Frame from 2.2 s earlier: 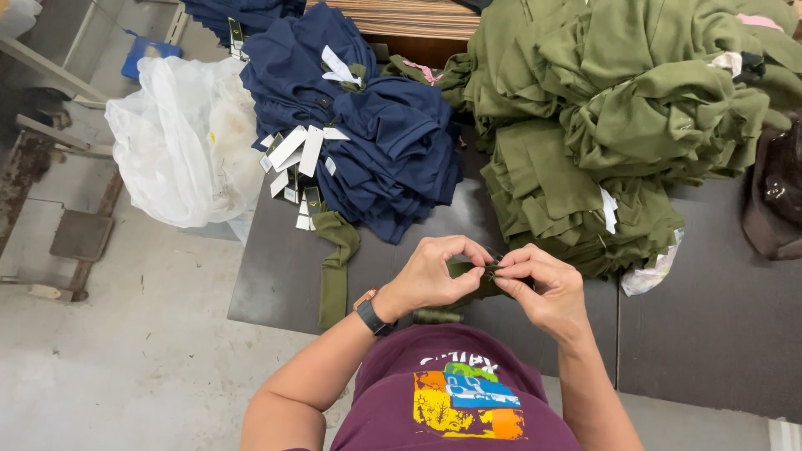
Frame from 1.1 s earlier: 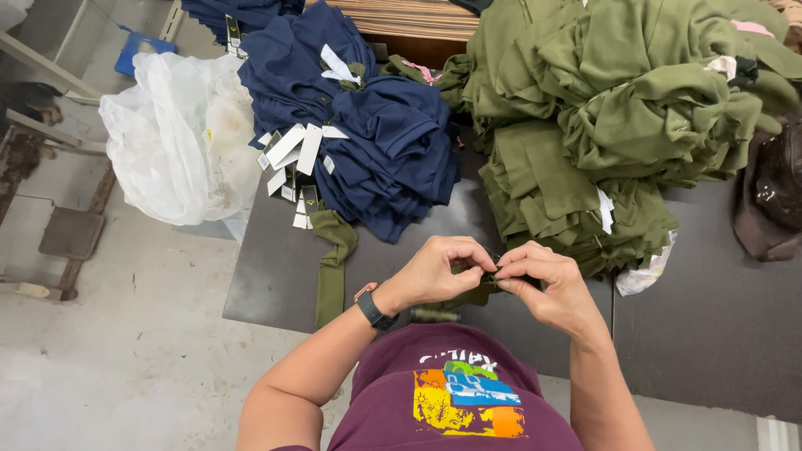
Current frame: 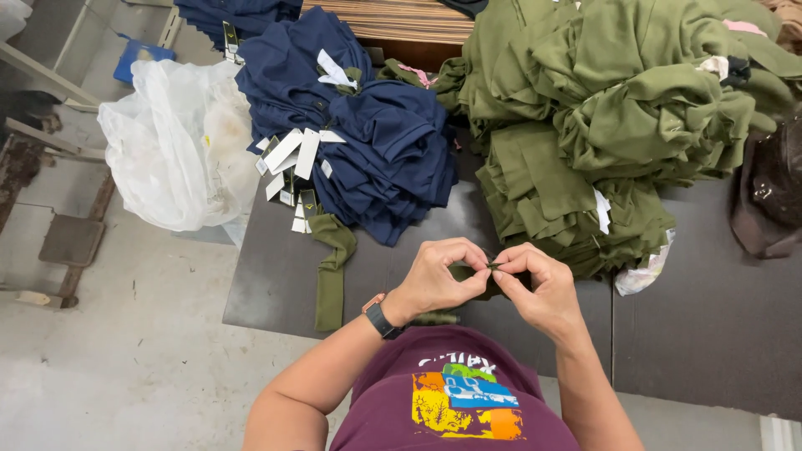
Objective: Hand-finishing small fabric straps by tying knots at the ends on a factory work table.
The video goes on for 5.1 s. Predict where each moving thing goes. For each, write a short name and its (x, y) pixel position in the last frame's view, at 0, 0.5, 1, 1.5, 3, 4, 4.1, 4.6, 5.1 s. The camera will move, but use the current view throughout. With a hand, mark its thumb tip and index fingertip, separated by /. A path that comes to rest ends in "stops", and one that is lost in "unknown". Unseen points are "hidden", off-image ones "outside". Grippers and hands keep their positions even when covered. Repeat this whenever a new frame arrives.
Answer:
olive green fabric strap: (482, 283) (483, 290) (496, 286) (495, 288) (478, 293) (479, 285) (482, 282) (467, 264) (469, 268)
sewing needle with thread: hidden hidden hidden (491, 260) (487, 263) (493, 251) (495, 250) (516, 284) (569, 304)
left hand: (487, 271)/(482, 274) (482, 270)/(482, 265) (492, 289)/(485, 276) (481, 280)/(473, 276) (478, 275)/(480, 272) (477, 266)/(480, 264) (477, 264)/(479, 263) (437, 258)/(438, 262) (427, 282)/(429, 286)
right hand: (495, 273)/(498, 271) (492, 267)/(489, 271) (504, 265)/(504, 274) (505, 271)/(507, 278) (489, 279)/(488, 283) (488, 271)/(484, 272) (497, 268)/(490, 263) (522, 284)/(520, 282) (575, 303)/(574, 301)

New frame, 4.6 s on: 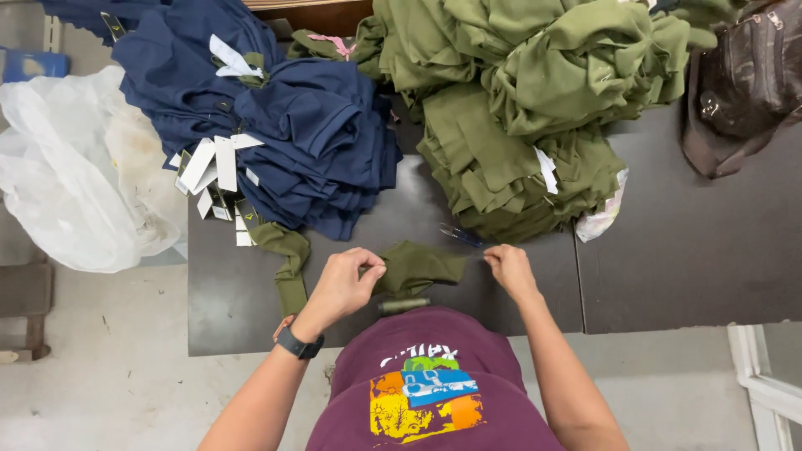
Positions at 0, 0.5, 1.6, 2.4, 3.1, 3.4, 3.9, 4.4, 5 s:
olive green fabric strap: (414, 268) (418, 271) (410, 276) (404, 319) (383, 321) (379, 325) (395, 310) (405, 295) (390, 306)
sewing needle with thread: (480, 258) (535, 266) (513, 262) (467, 283) (691, 269) (731, 291) (686, 274) (680, 284) (735, 296)
left hand: (381, 269)/(383, 272) (375, 297)/(378, 302) (386, 299)/(388, 302) (433, 309)/(434, 309) (374, 303)/(374, 307) (364, 309)/(362, 310) (364, 300)/(362, 299) (360, 274)/(358, 278) (343, 286)/(350, 283)
right hand: (485, 257)/(483, 255) (540, 264)/(539, 262) (516, 272)/(519, 267) (468, 281)/(469, 278) (691, 271)/(695, 271) (712, 295)/(715, 292) (665, 282)/(668, 275) (670, 293)/(671, 294) (670, 308)/(708, 300)

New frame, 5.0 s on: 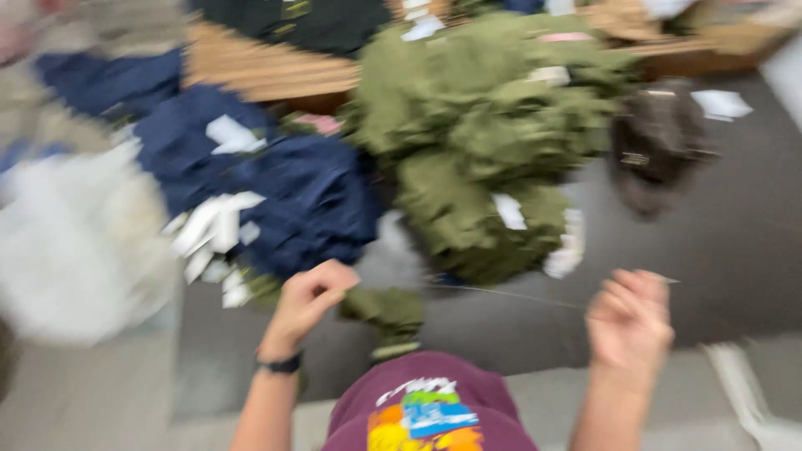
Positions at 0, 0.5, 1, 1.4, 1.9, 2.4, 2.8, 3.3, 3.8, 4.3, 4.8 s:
olive green fabric strap: (385, 311) (375, 327) (375, 332) (378, 334) (378, 335) (380, 333) (382, 332) (384, 337) (385, 336) (382, 329) (383, 327)
sewing needle with thread: (667, 279) (514, 279) (393, 278) (401, 275) (400, 275) (405, 276) (405, 288) (394, 295) (396, 292) (398, 315) (402, 321)
left hand: (343, 292)/(348, 294) (353, 315)/(355, 316) (367, 326)/(364, 326) (368, 329)/(364, 331) (369, 333)/(366, 334) (370, 334)/(367, 335) (372, 335)/(370, 337) (375, 341)/(372, 339) (378, 341)/(375, 342) (366, 333)/(363, 333) (366, 326)/(362, 328)
right hand: (622, 298)/(648, 286) (447, 308)/(440, 305) (403, 294)/(387, 281) (407, 290)/(395, 277) (409, 290)/(397, 279) (412, 288)/(403, 280) (411, 294)/(403, 286) (405, 302)/(391, 295) (406, 301)/(396, 298) (402, 316)/(394, 316) (413, 318)/(405, 326)

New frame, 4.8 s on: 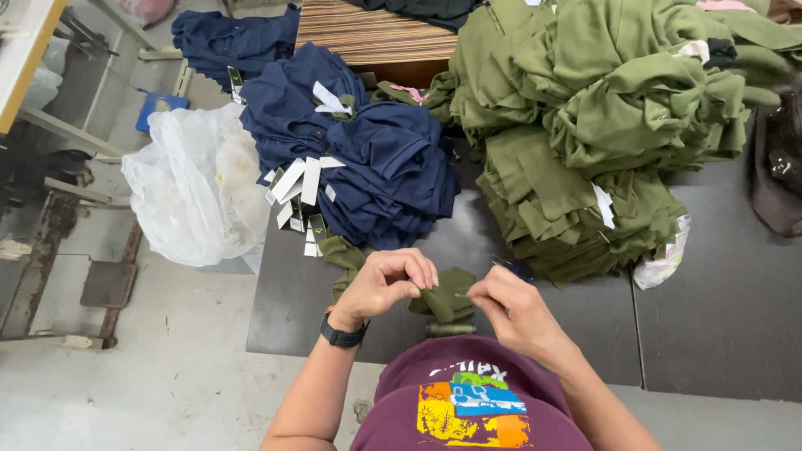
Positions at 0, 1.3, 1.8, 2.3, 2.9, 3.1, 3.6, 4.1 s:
olive green fabric strap: (445, 297) (452, 305) (453, 308) (461, 316) (448, 308) stops
sewing needle with thread: (464, 296) (479, 297) (474, 315) (475, 272) (489, 265) (491, 265) (481, 279) (482, 270)
left hand: (429, 292)/(424, 294) (437, 305)/(436, 309) (443, 312)/(440, 310) (462, 323)/(460, 323) (439, 313)/(438, 312) (436, 305)/(435, 303) (449, 316)/(446, 314) (448, 302)/(448, 300)
right hand: (475, 294)/(466, 301) (492, 299)/(488, 304) (482, 312)/(480, 320) (477, 271)/(471, 280) (479, 294)/(477, 299) (485, 296)/(482, 303) (481, 281)/(478, 289) (486, 274)/(482, 277)

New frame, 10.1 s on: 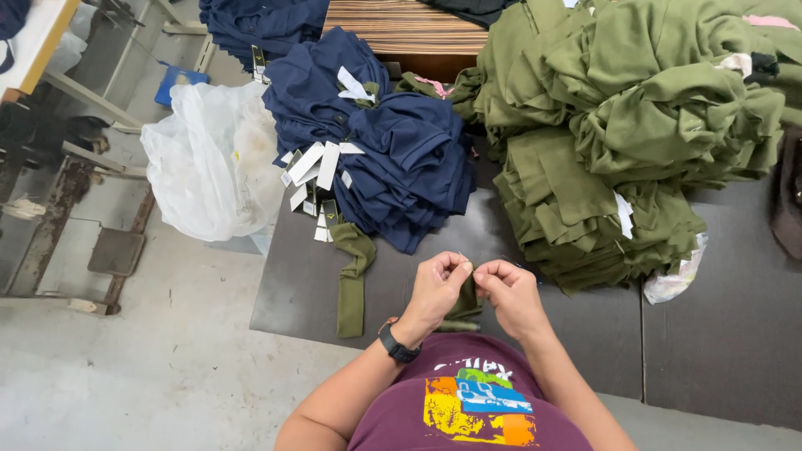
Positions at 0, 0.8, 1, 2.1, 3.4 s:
olive green fabric strap: (465, 301) (461, 302) (461, 301) (465, 302) (443, 274)
sewing needle with thread: (472, 272) (471, 270) (469, 270) (473, 269) (506, 266)
left hand: (470, 263)/(471, 266) (467, 259)/(468, 262) (468, 259)/(468, 262) (469, 261)/(469, 262) (395, 219)/(399, 217)
right hand: (479, 275)/(476, 277) (478, 278)/(476, 273) (477, 278)/(476, 272) (477, 274)/(476, 275) (502, 287)/(503, 289)

